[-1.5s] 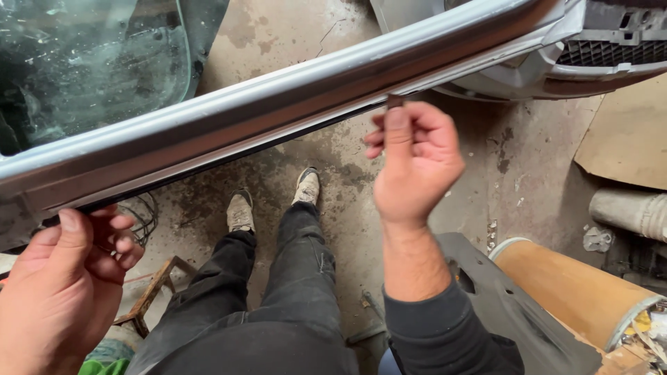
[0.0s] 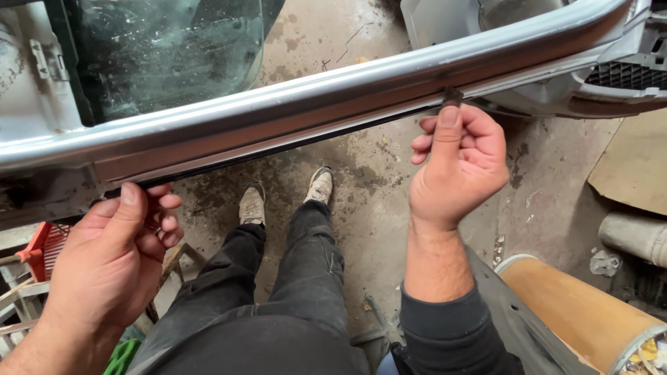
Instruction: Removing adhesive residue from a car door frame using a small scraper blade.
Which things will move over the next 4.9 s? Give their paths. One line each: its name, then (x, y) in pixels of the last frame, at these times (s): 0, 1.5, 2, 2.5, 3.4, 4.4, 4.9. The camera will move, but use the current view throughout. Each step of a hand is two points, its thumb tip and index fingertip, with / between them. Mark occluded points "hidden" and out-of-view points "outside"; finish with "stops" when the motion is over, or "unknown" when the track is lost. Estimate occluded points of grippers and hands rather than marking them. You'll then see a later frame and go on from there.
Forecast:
small scraper blade: (452, 98) (287, 154) (412, 106) (374, 119) (330, 115) (198, 142) (94, 160)
left hand: (124, 187)/(161, 195) (129, 188)/(168, 192) (125, 184)/(157, 195) (127, 174)/(161, 181) (140, 169)/(176, 176) outside/(111, 232) outside/(41, 263)
right hand: (451, 115)/(454, 114) (290, 166)/(295, 162) (411, 122)/(417, 123) (373, 133)/(377, 135) (329, 130)/(334, 129) (196, 158)/(208, 157) (109, 177)/(108, 175)

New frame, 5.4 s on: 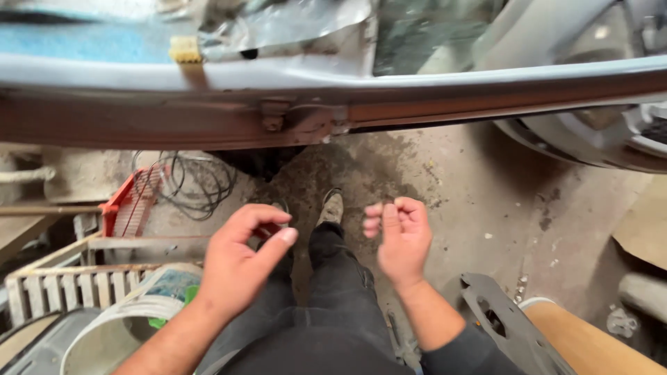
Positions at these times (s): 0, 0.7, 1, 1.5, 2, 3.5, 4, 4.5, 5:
small scraper blade: (390, 203) (491, 281) (554, 207) (582, 148) (573, 147) (599, 160) (619, 159) (617, 162) (613, 166)
left hand: (287, 238)/(287, 222) (430, 162)/(442, 139) (527, 157)/(539, 146) (597, 132)/(591, 133) (572, 133)/(585, 122) (592, 136)/(595, 123) (595, 133)/(602, 121) (587, 131)/(591, 120) (560, 128)/(569, 112)
right hand: (387, 210)/(392, 204) (475, 273)/(476, 281) (562, 218)/(571, 202) (583, 162)/(596, 156) (575, 163)/(588, 158) (609, 174)/(615, 166) (618, 172)/(634, 163) (615, 175)/(631, 167) (611, 179)/(625, 171)

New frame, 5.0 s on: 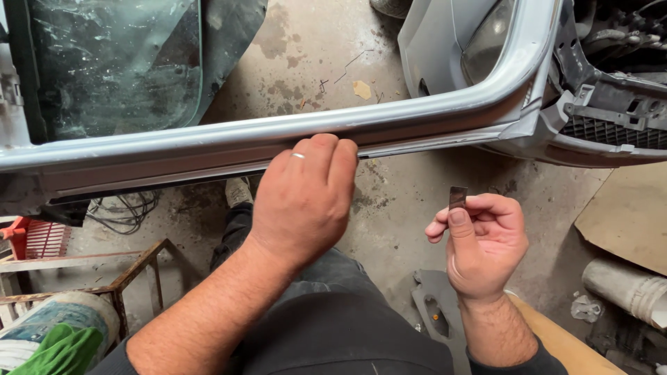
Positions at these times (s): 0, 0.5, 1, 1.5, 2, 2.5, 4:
small scraper blade: (457, 198) (457, 197) (453, 197) (445, 197) (433, 200) (434, 197) hidden
thin black adhesive strip: (208, 179) (208, 179) (287, 171) (269, 174) (304, 176) (261, 173) (169, 184)
left hand: (343, 160)/(346, 137) (309, 158)/(304, 150) (270, 169)/(263, 160) (234, 176)/(236, 173) (305, 168)/(301, 158) (244, 174)/(242, 168) (122, 199)/(111, 196)
right hand: (455, 216)/(473, 204) (454, 216)/(472, 204) (451, 216)/(468, 204) (444, 216)/(460, 205) (433, 218)/(448, 205) (434, 215)/(450, 202) (269, 279)/(259, 275)

